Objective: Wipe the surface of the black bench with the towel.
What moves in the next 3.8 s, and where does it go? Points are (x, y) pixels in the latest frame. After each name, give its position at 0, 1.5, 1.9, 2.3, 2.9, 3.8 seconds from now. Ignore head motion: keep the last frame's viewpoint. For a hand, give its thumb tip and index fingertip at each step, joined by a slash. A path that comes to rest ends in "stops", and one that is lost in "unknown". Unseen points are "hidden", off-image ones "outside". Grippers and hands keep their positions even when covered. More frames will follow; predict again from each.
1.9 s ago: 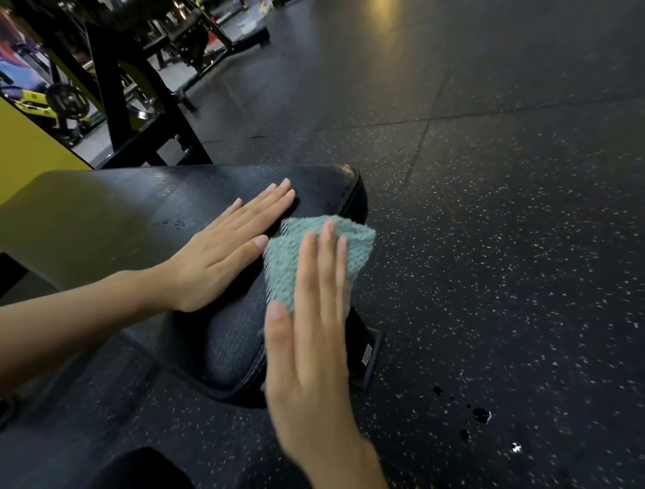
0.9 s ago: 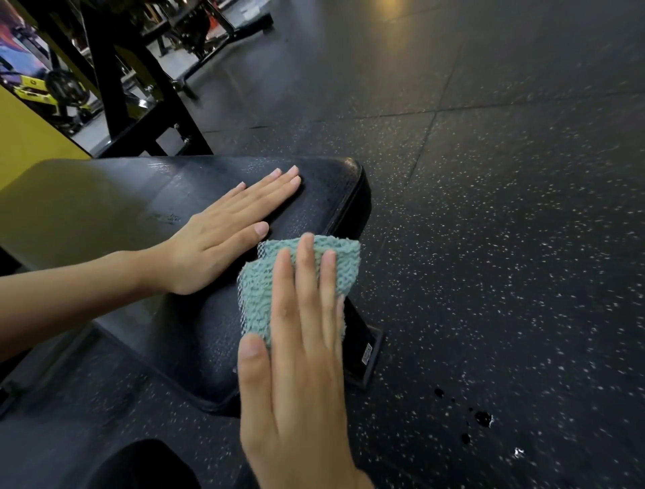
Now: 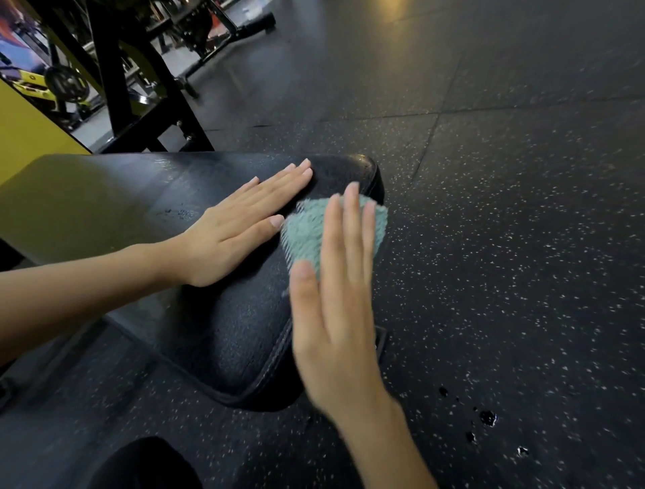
teal cleaning towel: (331, 232) (336, 165) (342, 170) (309, 171) (295, 171) (242, 163)
left hand: (281, 214)/(306, 171) (274, 193)/(258, 160) (272, 192)/(257, 165) (258, 190)/(233, 171) (245, 196)/(222, 186) (232, 189)/(198, 193)
right hand: (308, 254)/(341, 193) (320, 180)/(314, 159) (319, 188)/(311, 167) (307, 179)/(286, 175) (317, 176)/(276, 182) (263, 160)/(226, 180)

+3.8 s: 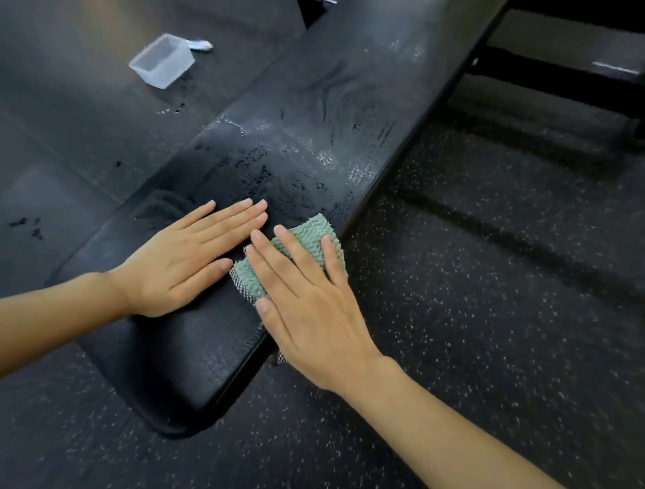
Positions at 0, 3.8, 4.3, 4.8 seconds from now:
teal cleaning towel: (290, 260) hidden hidden (369, 180)
left hand: (236, 255)/(263, 212) (325, 166)/(342, 134) unknown

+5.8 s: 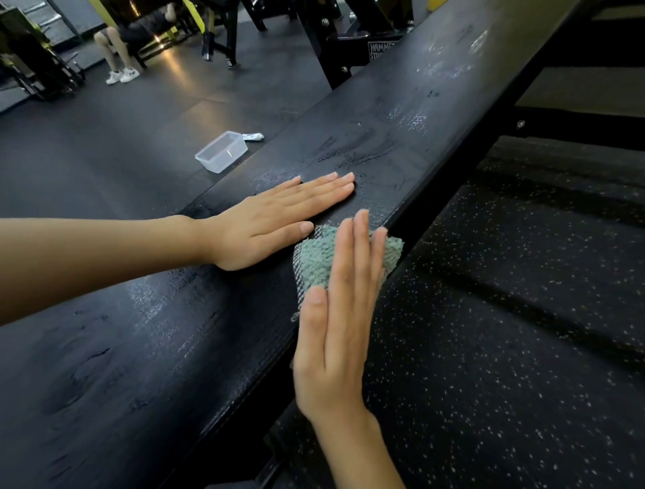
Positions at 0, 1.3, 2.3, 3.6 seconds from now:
teal cleaning towel: (341, 260) (411, 176) (431, 157) (436, 151)
left hand: (312, 220)/(343, 183) (344, 184)/(370, 150) (363, 165)/(389, 132) (398, 133)/(427, 107)
right hand: (321, 280)/(354, 225) (402, 180)/(422, 142) (426, 160)/(448, 123) (426, 168)/(451, 129)

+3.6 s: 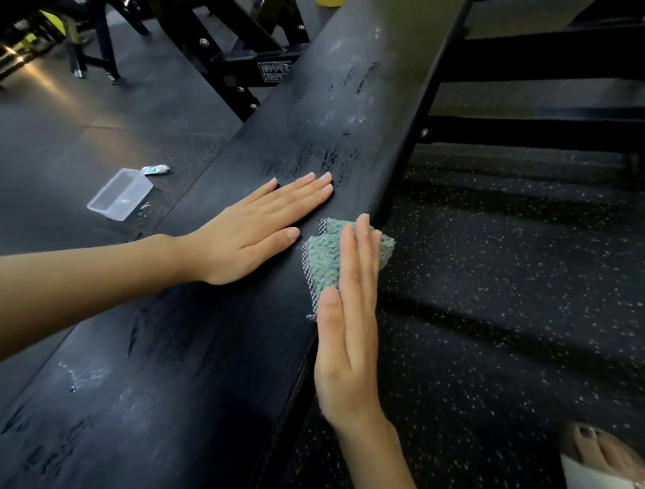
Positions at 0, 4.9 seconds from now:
left hand: (297, 224)/(324, 183) (402, 49)/(390, 43)

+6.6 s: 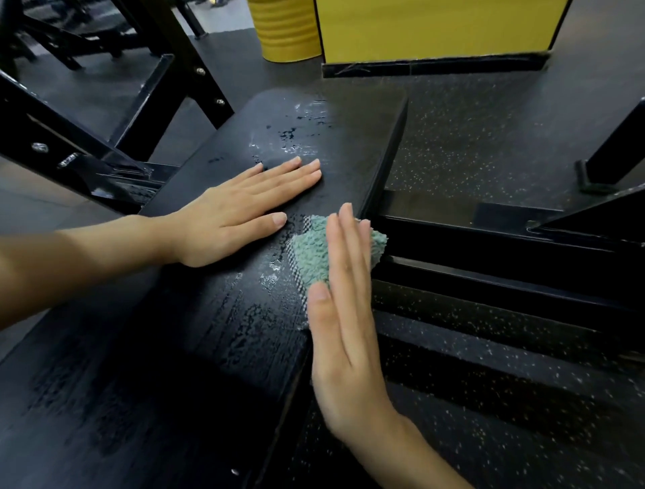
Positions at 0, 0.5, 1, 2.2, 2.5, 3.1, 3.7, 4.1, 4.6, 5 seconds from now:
teal cleaning towel: (331, 254) (338, 215) (332, 242) (359, 167) (363, 154) (364, 141) (379, 122) (372, 125) (380, 116) (359, 140)
left hand: (286, 211)/(315, 170) (292, 218)/(322, 173) (291, 220)/(321, 173) (304, 177)/(328, 135) (307, 169)/(330, 131) (313, 160)/(334, 124) (321, 140)/(338, 108) (325, 135)/(341, 104) (325, 134)/(336, 101) (276, 185)/(286, 136)
right hand: (321, 280)/(336, 217) (342, 219)/(359, 173) (320, 265)/(339, 202) (359, 166)/(370, 130) (355, 163)/(373, 126) (363, 136)/(373, 105) (368, 130)/(379, 98) (369, 123)/(373, 98) (360, 123)/(365, 96) (314, 156)/(303, 131)

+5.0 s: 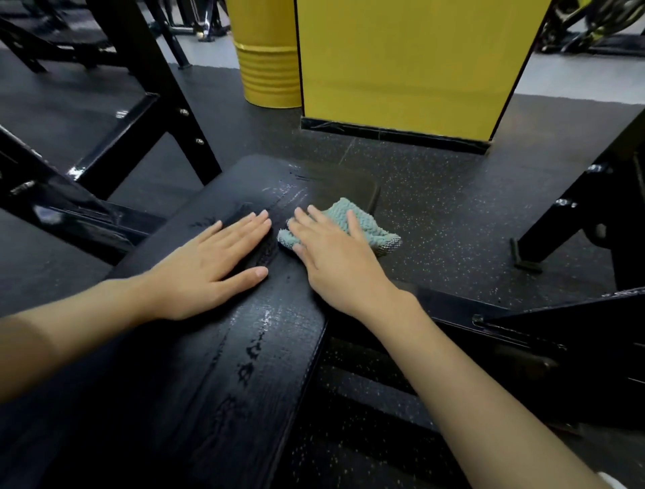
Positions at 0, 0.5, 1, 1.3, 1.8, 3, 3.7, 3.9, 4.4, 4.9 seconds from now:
teal cleaning towel: (338, 227) (237, 256) (229, 266) (210, 270) (116, 321) (180, 289) (161, 277) (161, 277) (165, 278) (160, 275)
left hand: (261, 272)/(272, 215) (158, 328)/(168, 248) (207, 265)/(231, 208) (243, 281)/(263, 221) (144, 334)/(178, 246) (213, 299)/(212, 265) (200, 275)/(187, 228) (200, 276)/(188, 227) (199, 278)/(192, 230) (192, 275)/(187, 227)
right hand: (296, 238)/(288, 210) (186, 281)/(175, 244) (244, 247)/(239, 210) (281, 249)/(271, 211) (222, 258)/(209, 224) (222, 263)/(219, 234) (233, 272)/(231, 237) (225, 268)/(228, 237) stops

